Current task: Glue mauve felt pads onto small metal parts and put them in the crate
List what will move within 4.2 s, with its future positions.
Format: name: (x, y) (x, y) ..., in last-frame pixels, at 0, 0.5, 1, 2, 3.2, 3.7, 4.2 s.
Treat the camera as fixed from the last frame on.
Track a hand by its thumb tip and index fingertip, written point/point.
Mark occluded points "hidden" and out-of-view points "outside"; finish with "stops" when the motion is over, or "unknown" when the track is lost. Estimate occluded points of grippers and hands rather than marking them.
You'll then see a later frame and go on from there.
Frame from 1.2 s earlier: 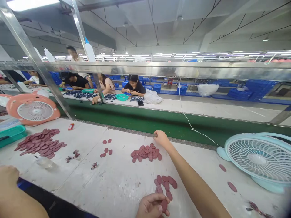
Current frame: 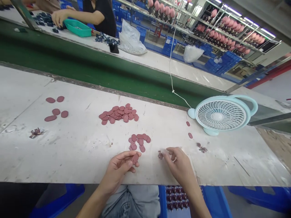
mauve oval felt pad: (135, 159) (140, 167) (145, 177) (151, 175) outside (162, 215) (195, 213)
small metal part: (161, 155) (159, 170) (151, 175) (154, 172) (163, 217) (162, 214) (195, 212)
mauve oval felt pad: (134, 147) (134, 147) (134, 147) (134, 147) hidden hidden (136, 167)
left hand: (133, 159)/(136, 153) (138, 169)/(139, 160) (144, 180)/(145, 174) (149, 176)/(150, 182) unknown
right hand: (164, 153)/(164, 151) (160, 171)/(158, 167) (152, 180)/(148, 174) (154, 174)/(154, 172) outside outside/(161, 212) (212, 195)/(196, 191)

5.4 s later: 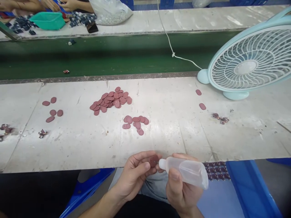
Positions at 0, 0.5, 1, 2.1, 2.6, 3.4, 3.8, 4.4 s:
clear glue bottle: (184, 171) hidden hidden hidden hidden (203, 132) stops
mauve oval felt pad: (154, 161) (155, 162) (156, 163) (107, 147) (104, 144) (110, 143) (113, 146) (123, 153)
small metal part: (66, 71) (66, 71) (66, 71) (66, 71) (44, 65) (118, 140) (120, 144) (127, 151)
left hand: (151, 162)/(154, 153) (152, 162)/(156, 154) (154, 164)/(157, 155) (114, 146)/(122, 140) (111, 144)/(121, 137) (120, 146)/(120, 143) (123, 150)/(123, 153) (130, 156)/(131, 159)

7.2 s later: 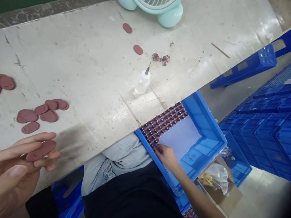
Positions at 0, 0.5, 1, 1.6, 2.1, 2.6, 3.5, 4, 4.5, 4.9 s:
clear glue bottle: (142, 83) (142, 83) (142, 83) (142, 83) (95, 159) (100, 157) (115, 156) hidden hidden hidden
mauve oval felt pad: hidden hidden (56, 155) (65, 156) (67, 161) (60, 164) (64, 161) (8, 166) outside (13, 160)
right hand: (155, 149)/(154, 148) (154, 148)/(152, 146) (166, 137)/(162, 136) (151, 69)/(138, 69) (41, 188)/(50, 155) (40, 182)/(28, 163) unknown

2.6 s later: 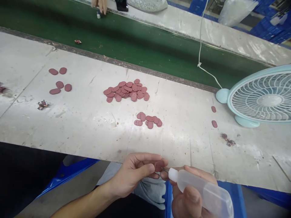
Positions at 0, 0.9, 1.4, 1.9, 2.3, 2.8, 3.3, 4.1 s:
clear glue bottle: (202, 191) (205, 197) hidden hidden hidden (208, 143) stops
mauve oval felt pad: (159, 165) (161, 166) (136, 153) (107, 139) (115, 140) (117, 131) (137, 153) (150, 160)
small metal part: (78, 42) (78, 42) (78, 42) (78, 42) (87, 62) (101, 92) (144, 150) (158, 159)
left hand: (157, 166)/(162, 158) (158, 165)/(163, 158) (140, 148)/(147, 142) (120, 135)/(131, 131) (122, 137)/(133, 133) (118, 132)/(126, 128) (135, 154)/(138, 146) (147, 162)/(146, 168)
right hand: (190, 184)/(190, 170) (192, 190)/(192, 173) unknown

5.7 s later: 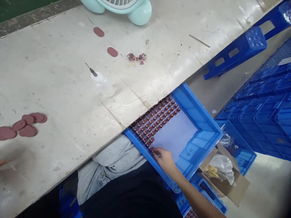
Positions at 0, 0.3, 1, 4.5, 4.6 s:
mauve oval felt pad: (152, 150) (152, 148) (129, 165) hidden hidden
small metal part: (152, 148) (152, 147) (129, 163) hidden hidden
mauve oval felt pad: hidden hidden (16, 188) outside outside
right hand: (154, 153)/(150, 150) (153, 152)/(149, 149) (147, 107)/(122, 118) unknown

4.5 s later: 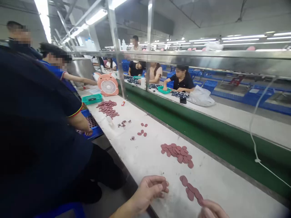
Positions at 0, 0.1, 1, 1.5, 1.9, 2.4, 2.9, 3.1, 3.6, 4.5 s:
mauve oval felt pad: (164, 185) (149, 173) (134, 155) (133, 153) (158, 175) (189, 194) (207, 214) outside outside outside
bunch of small metal parts: (124, 124) (124, 124) (120, 124) (149, 128) (241, 212) (228, 213) stops
left hand: (163, 184)/(165, 179) (150, 172)/(152, 167) (133, 157)/(135, 152) (134, 154)/(134, 150) (158, 174)/(159, 171) (189, 191)/(189, 190) (206, 215)/(206, 208) outside/(207, 213) outside outside

